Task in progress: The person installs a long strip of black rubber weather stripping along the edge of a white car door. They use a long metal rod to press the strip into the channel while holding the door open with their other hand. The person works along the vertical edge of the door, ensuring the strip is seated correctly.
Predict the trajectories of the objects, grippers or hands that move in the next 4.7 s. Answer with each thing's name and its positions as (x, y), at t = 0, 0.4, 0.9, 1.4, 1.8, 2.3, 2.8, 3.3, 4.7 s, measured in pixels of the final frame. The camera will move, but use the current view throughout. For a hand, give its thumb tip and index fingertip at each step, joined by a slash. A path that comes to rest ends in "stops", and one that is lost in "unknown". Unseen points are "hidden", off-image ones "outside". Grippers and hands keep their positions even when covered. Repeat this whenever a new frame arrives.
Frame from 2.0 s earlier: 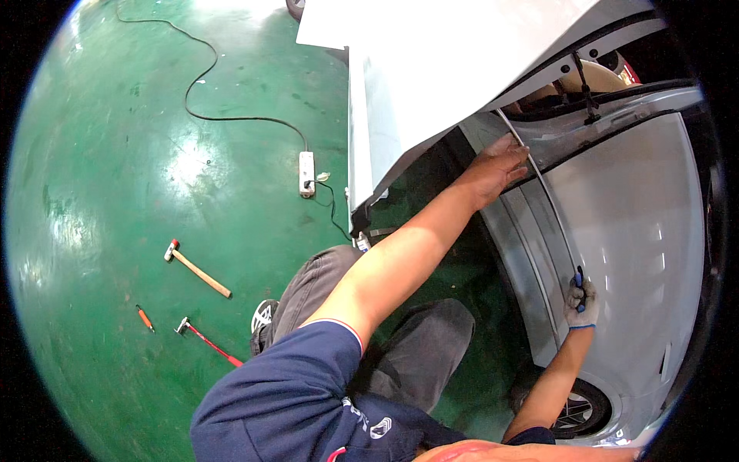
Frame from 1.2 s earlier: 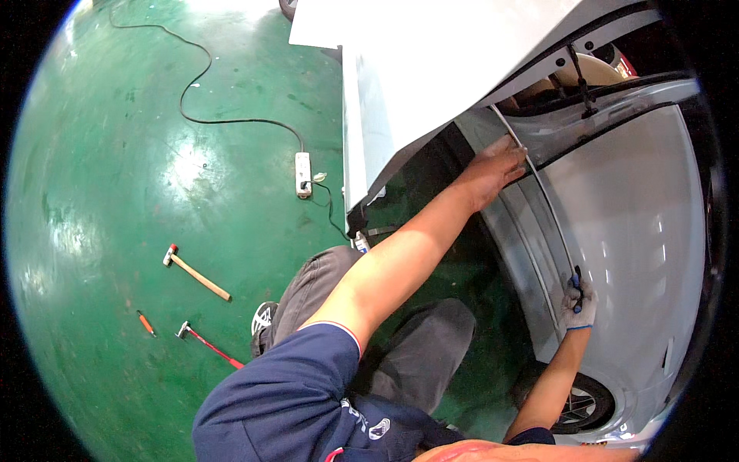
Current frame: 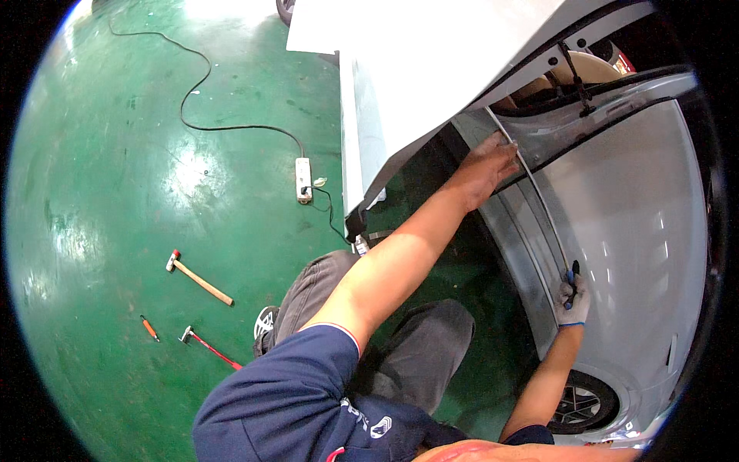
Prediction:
long metal rod with blue and black T-handle: (542, 199) (541, 198) (546, 196) (544, 194) (545, 197) (546, 197) (534, 196) (526, 195) (446, 221)
left hand: (513, 147)/(512, 131) (515, 150)/(515, 136) (519, 153)/(521, 138) (517, 153)/(518, 137) (519, 157)/(522, 144) (515, 151)/(518, 139) (508, 149)/(512, 138) (508, 156)/(511, 145) (406, 373)/(388, 363)
right hand: (580, 275)/(574, 274) (576, 272)/(572, 276) (582, 269)/(577, 271) (580, 266)/(575, 269) (582, 272)/(576, 268) (588, 274)/(582, 272) (578, 278)/(572, 277) (578, 279)/(569, 281) (561, 295)/(552, 291)

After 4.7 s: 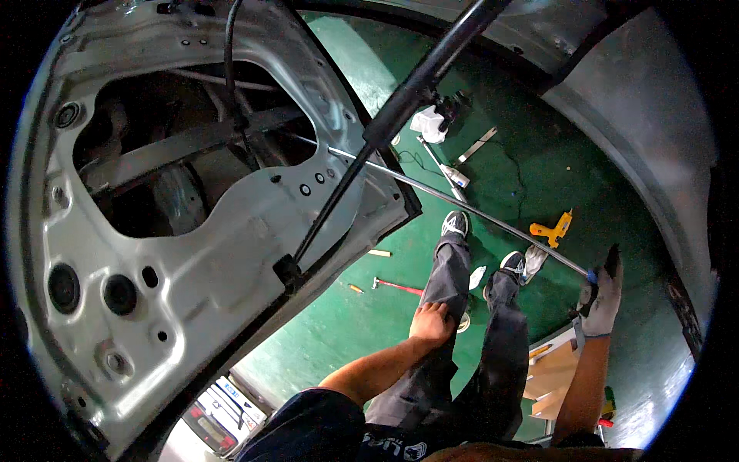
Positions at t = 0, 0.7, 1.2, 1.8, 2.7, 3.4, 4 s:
long metal rod with blue and black T-handle: (460, 203) (465, 206) (488, 202) (534, 231) (554, 269) (510, 386) (580, 222)
left hand: (451, 319)/(445, 309) (443, 319)/(438, 308) (445, 320)/(440, 309) (446, 317)/(441, 308) (446, 326)/(441, 318) (433, 304)/(424, 298) (387, 198)/(404, 170)
right hand: (605, 272)/(611, 250) (613, 274)/(626, 251) (649, 283)/(656, 263) unknown

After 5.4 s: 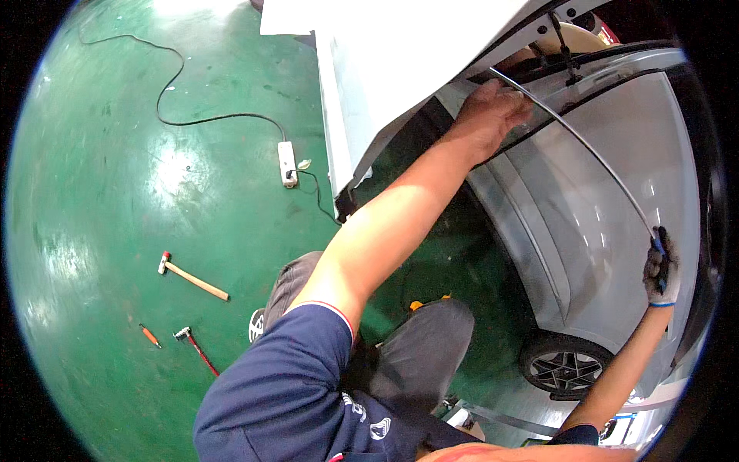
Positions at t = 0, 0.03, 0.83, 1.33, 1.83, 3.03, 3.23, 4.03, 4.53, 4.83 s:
long metal rod with blue and black T-handle: (590, 147) (590, 144) (603, 124) (598, 125) (602, 118) (601, 129) (602, 126) (596, 128) (596, 124) (603, 124)
left hand: (519, 95)/(522, 87) (517, 92)/(521, 82) (512, 82)/(515, 70) (516, 85)/(519, 74) (510, 82)/(513, 68) (518, 85)/(521, 76) (516, 83)/(519, 73) (522, 91)/(526, 83) stops
right hand: (668, 240)/(658, 227) (672, 238)/(663, 223) (683, 195)/(677, 188) (679, 199)/(673, 191) (685, 188)/(682, 183) (684, 201)/(679, 194) (683, 202)/(678, 195) (680, 207)/(674, 197) (684, 198)/(680, 194) (686, 197)/(680, 195)

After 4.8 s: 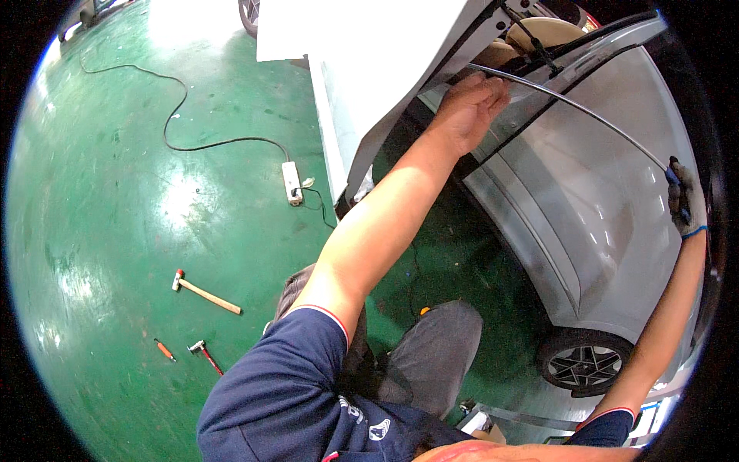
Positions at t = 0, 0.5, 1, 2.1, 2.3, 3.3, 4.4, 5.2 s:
long metal rod with blue and black T-handle: (585, 110) (585, 108) (588, 109) (573, 99) (574, 99) (582, 114) stops
left hand: (493, 86)/(497, 78) (493, 83)/(498, 78) (493, 82)/(497, 76) (438, 54)/(442, 51) (447, 58)/(449, 55) (448, 58)/(454, 53) (447, 57)/(452, 50) (452, 57)/(458, 52)
right hand: (678, 165)/(672, 164) (680, 165)/(674, 161) (681, 166)/(675, 162) (671, 150)/(664, 149) (672, 156)/(666, 153) (678, 175)/(673, 166) (679, 174)/(675, 165) (677, 180)/(673, 170)

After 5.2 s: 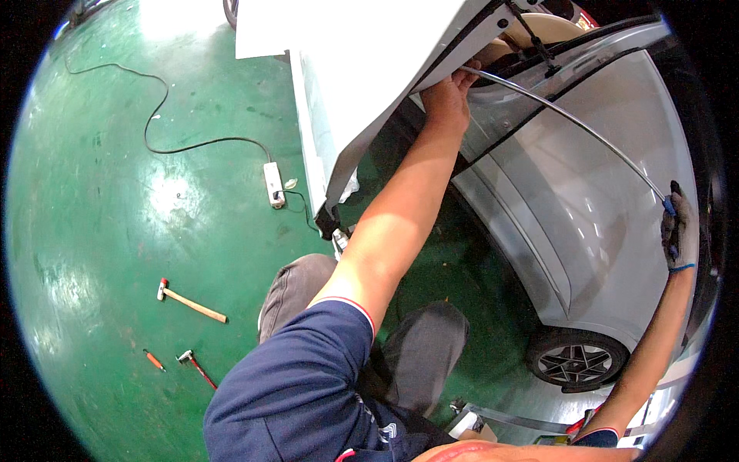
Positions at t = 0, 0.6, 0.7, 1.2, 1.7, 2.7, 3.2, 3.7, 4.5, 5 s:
left hand: (445, 55)/(452, 49) (449, 56)/(456, 51) (448, 57)/(454, 52) (440, 53)/(445, 49) (442, 55)/(447, 50) (436, 55)/(439, 47) (435, 55)/(439, 48) (435, 57)/(437, 46) (442, 56)/(446, 48) (440, 57)/(445, 50)
right hand: (678, 194)/(674, 182) (681, 196)/(677, 184) (677, 198)/(674, 186) (686, 192)/(681, 195) (685, 196)/(680, 194) (678, 186)/(674, 191) (675, 190)/(670, 193) (678, 186)/(672, 188) (680, 178)/(675, 189) (680, 188)/(674, 189)

